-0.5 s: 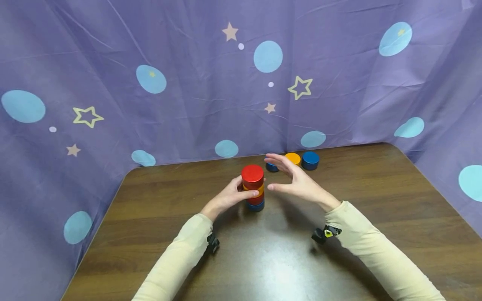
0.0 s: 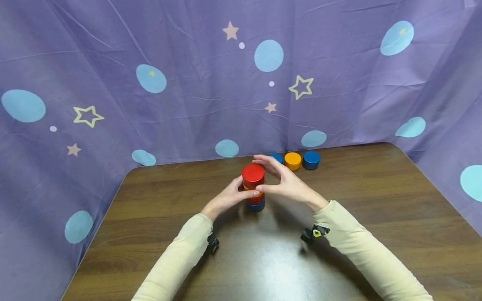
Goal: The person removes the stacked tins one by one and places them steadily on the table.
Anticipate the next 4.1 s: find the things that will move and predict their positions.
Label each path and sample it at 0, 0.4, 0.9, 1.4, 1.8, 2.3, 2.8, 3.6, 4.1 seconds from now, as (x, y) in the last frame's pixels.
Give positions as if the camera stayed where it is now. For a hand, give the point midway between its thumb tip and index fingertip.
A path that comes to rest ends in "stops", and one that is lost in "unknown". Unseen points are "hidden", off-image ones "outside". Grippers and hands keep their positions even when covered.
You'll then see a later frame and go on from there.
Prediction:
red round tin: (253, 176) (253, 175) (258, 173) (266, 174) (276, 173) (289, 174) (296, 176) (313, 176) (321, 174)
right hand: (250, 172) (247, 174) (251, 172) (259, 172) (269, 172) (283, 172) (290, 174) (306, 175) (315, 172)

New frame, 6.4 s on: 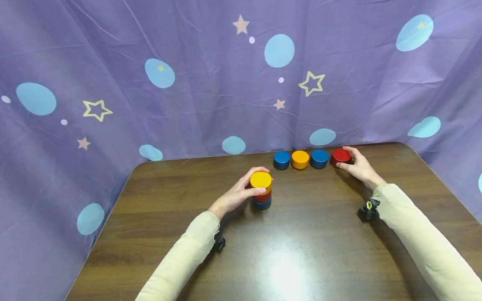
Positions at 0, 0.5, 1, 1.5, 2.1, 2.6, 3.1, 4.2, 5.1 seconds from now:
orange round tin: (261, 182) (261, 183) (261, 183) (261, 182) (261, 183) (261, 183) (261, 183) (261, 183) (278, 181)
left hand: (261, 181) (262, 180) (263, 181) (263, 179) (260, 184) (262, 187) stops
right hand: (335, 155) (342, 149) (332, 152) (318, 159) (300, 174) (288, 180) (274, 178) (254, 181) (271, 178)

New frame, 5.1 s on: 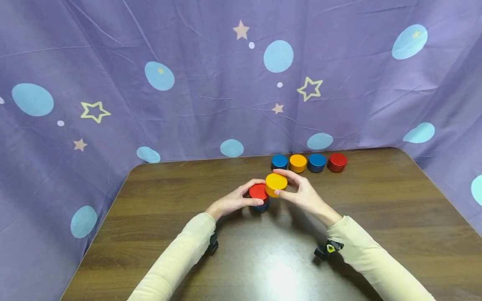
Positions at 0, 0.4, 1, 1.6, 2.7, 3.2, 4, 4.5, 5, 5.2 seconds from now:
orange round tin: (276, 185) (287, 185) (302, 185) (322, 184) (345, 177) (355, 173) (363, 170) (361, 166) (358, 162) (358, 161)
right hand: (269, 181) (280, 182) (295, 181) (314, 180) (338, 175) (346, 171) (355, 167) (354, 163) (351, 158) (352, 158)

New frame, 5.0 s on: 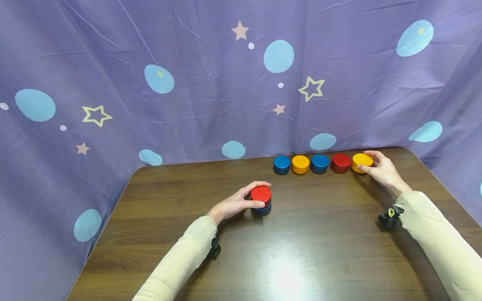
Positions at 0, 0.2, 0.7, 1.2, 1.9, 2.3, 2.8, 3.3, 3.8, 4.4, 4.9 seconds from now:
left hand: (262, 194) (262, 194) (262, 195) (262, 194) (262, 192) (257, 191) (252, 194) (256, 197) (260, 199) stops
right hand: (355, 158) (355, 158) (355, 158) (360, 155) (353, 151) (337, 160) (317, 171) (303, 178) (288, 185) (277, 189) (265, 192)

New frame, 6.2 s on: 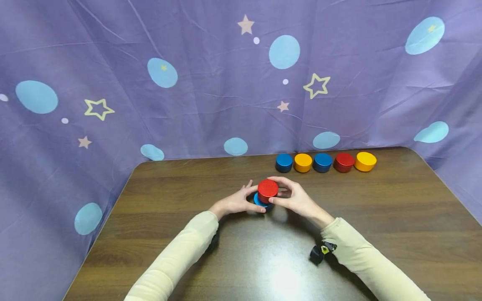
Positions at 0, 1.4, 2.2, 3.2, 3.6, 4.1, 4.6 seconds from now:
red round tin: (267, 191) (298, 180) (307, 179) stops
blue round tin: (261, 202) (264, 200) (264, 201) (263, 201) (264, 201) (267, 199) (269, 190)
left hand: (261, 198) (262, 200) (262, 200) (262, 201) (263, 201) (265, 198) (268, 189)
right hand: (263, 189) (294, 178) (302, 177) (306, 177) (314, 182) (320, 184) (323, 186)

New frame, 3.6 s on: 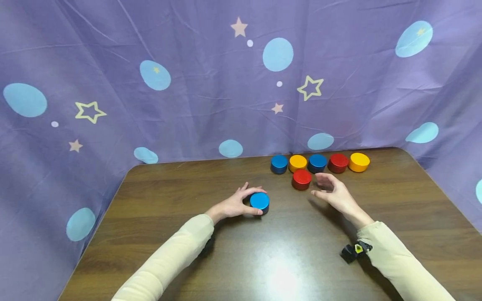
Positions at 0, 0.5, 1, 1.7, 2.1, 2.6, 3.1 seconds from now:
blue round tin: (259, 203) (262, 201) (264, 192) (272, 184) (277, 183) (280, 181) (282, 180)
left hand: (259, 202) (261, 200) (264, 190) (271, 182) (274, 180) stops
right hand: (309, 183) (314, 185) (318, 187) stops

